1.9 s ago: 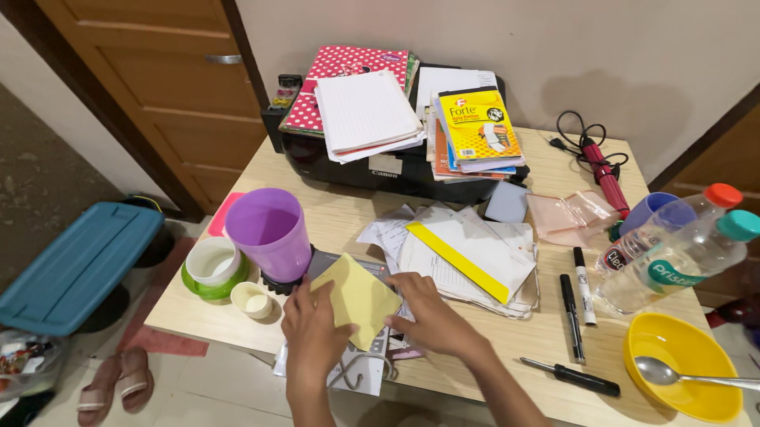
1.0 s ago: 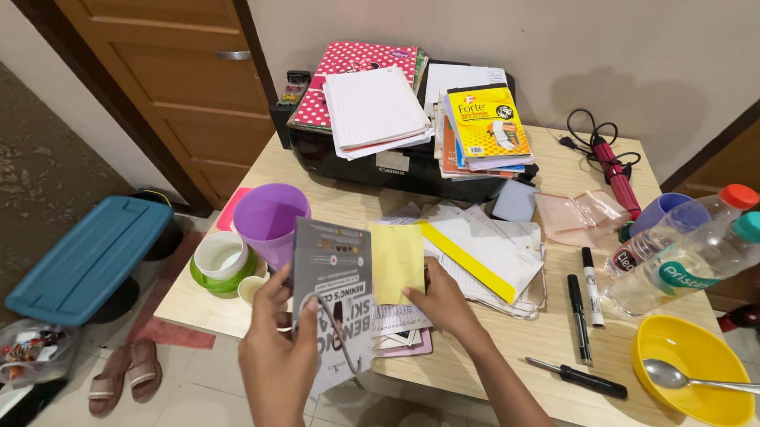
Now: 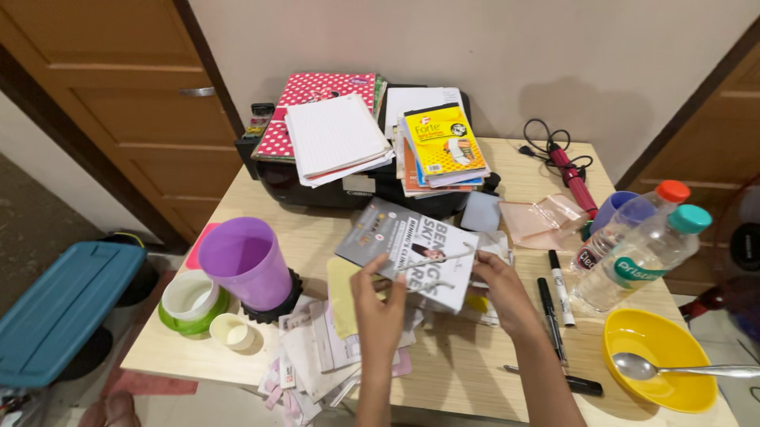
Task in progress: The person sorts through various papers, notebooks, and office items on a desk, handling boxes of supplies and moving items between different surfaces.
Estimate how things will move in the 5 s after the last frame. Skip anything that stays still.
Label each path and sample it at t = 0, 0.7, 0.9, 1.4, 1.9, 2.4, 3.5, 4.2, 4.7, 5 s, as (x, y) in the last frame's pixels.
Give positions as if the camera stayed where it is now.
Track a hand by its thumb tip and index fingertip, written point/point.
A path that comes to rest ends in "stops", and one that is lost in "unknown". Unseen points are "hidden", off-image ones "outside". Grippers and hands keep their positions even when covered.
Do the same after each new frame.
grey printed paper bag: (410, 253) (450, 251) (450, 251) (450, 251) (450, 251) (450, 251) (450, 251) hidden hidden hidden
yellow Forte notepad: (444, 140) (444, 140) (444, 140) (446, 141) (432, 144) (432, 155) (230, 381) outside outside outside
left hand: (403, 279)/(386, 258) (445, 197)/(434, 183) (457, 169)/(432, 147) (467, 170)/(439, 148) (436, 166)/(423, 149) (434, 171)/(424, 153) outside outside outside unknown
right hand: (474, 265)/(465, 258) (509, 174)/(507, 163) (497, 150)/(496, 140) (484, 150)/(487, 139) (470, 152)/(473, 137) (474, 167)/(475, 150) outside/(236, 383) outside outside outside

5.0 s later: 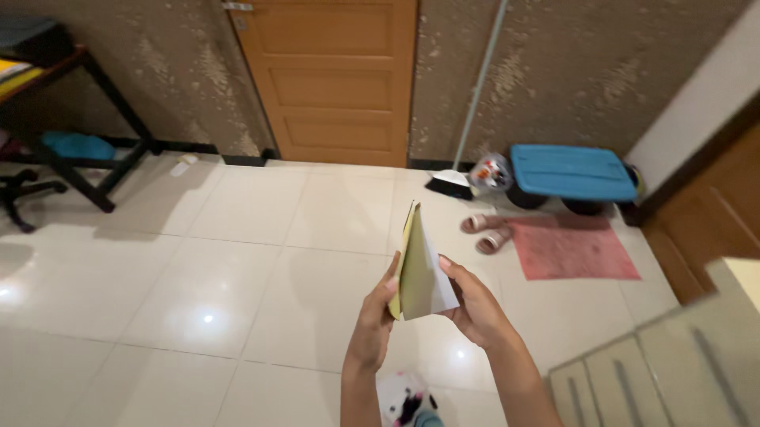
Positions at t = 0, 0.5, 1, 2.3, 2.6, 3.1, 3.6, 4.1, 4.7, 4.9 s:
yellow Forte notepad: (419, 266) (371, 182) (280, 174) outside outside outside outside outside outside outside
left hand: (390, 281)/(401, 256) (355, 195)/(347, 184) (269, 187)/(263, 175) outside outside outside outside outside outside outside
right hand: (448, 260)/(423, 260) (397, 177)/(372, 180) (305, 162)/(283, 175) outside outside outside outside outside outside outside

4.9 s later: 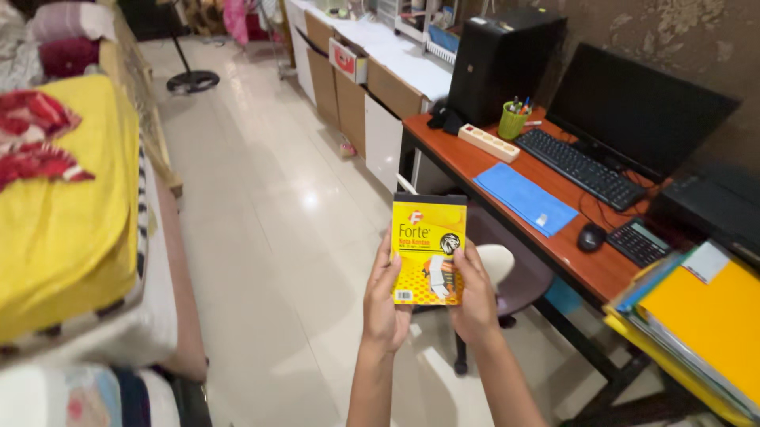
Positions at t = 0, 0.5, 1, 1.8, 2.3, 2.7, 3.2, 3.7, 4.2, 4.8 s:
yellow Forte notepad: (429, 249) (334, 139) (343, 66) (343, 10) (373, 10) (408, 14) (465, 8) (490, 47) (489, 44) (493, 41)
left hand: (394, 256)/(396, 225) (329, 161)/(337, 144) (341, 92)/(347, 81) (346, 39)/(356, 34) (374, 41)/(382, 39) (410, 44)/(417, 41) (462, 41)/(467, 36) (482, 64)/(488, 61) (481, 68)/(493, 61) (484, 73)/(495, 62)
right hand: (460, 251)/(447, 232) (382, 171)/(377, 159) (381, 101)/(379, 94) (367, 49)/(373, 48) (388, 52)/(394, 54) (420, 55)/(427, 59) (473, 40)/(482, 42) (502, 86)/(520, 82) (488, 80)/(495, 86) (490, 69)/(495, 76)

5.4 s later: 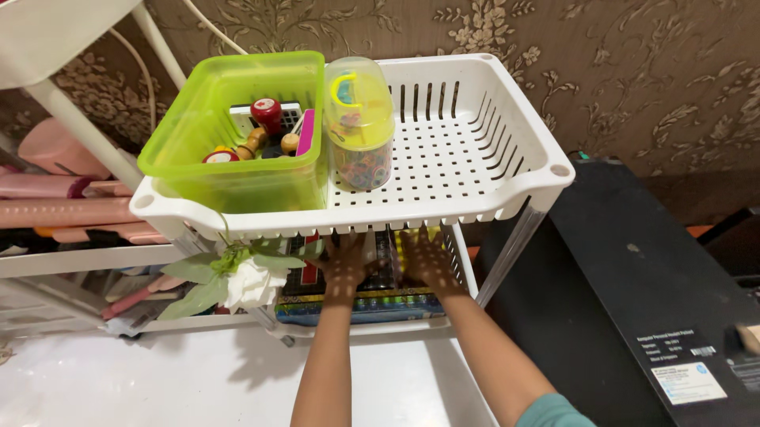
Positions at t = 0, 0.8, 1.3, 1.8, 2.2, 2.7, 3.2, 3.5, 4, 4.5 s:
yellow Forte notepad: (413, 247) (430, 274) (430, 274) (430, 274) (430, 274) hidden hidden hidden hidden hidden
left hand: (387, 262)/(367, 229) (381, 314)/(354, 286) outside outside outside unknown
right hand: (403, 251)/(409, 248) (405, 311)/(422, 272) outside outside outside unknown

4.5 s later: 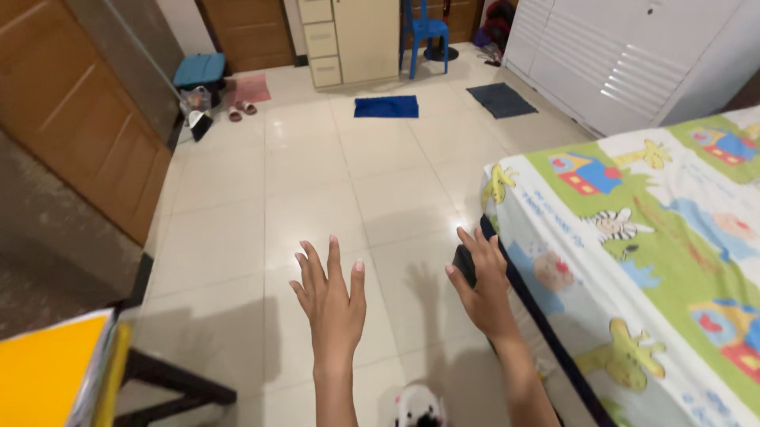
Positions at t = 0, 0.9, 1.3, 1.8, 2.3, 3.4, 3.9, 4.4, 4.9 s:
left hand: (358, 263)/(330, 239) (360, 124)/(342, 111) (351, 74)/(336, 64) (369, 42)/(356, 33) (393, 19)/(382, 12) outside outside outside outside
right hand: (448, 269)/(462, 232) (427, 125)/(435, 100) (409, 85)/(416, 62) (417, 54)/(425, 36) (423, 29)/(429, 14) outside outside outside outside

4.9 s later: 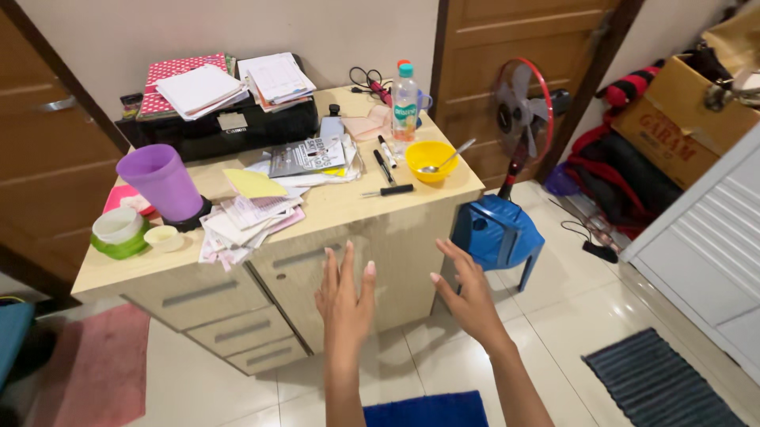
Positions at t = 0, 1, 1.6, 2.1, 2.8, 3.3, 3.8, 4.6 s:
black-handled screwdriver: (391, 191) (395, 207) (334, 225) (238, 374) outside outside hidden hidden
left hand: (372, 271)/(348, 245) (388, 220)/(387, 204) (323, 239)/(318, 223) outside/(171, 420) outside unknown
right hand: (434, 278)/(439, 242) (407, 229)/(407, 204) (342, 229)/(336, 227) (256, 337)/(243, 355) outside outside unknown

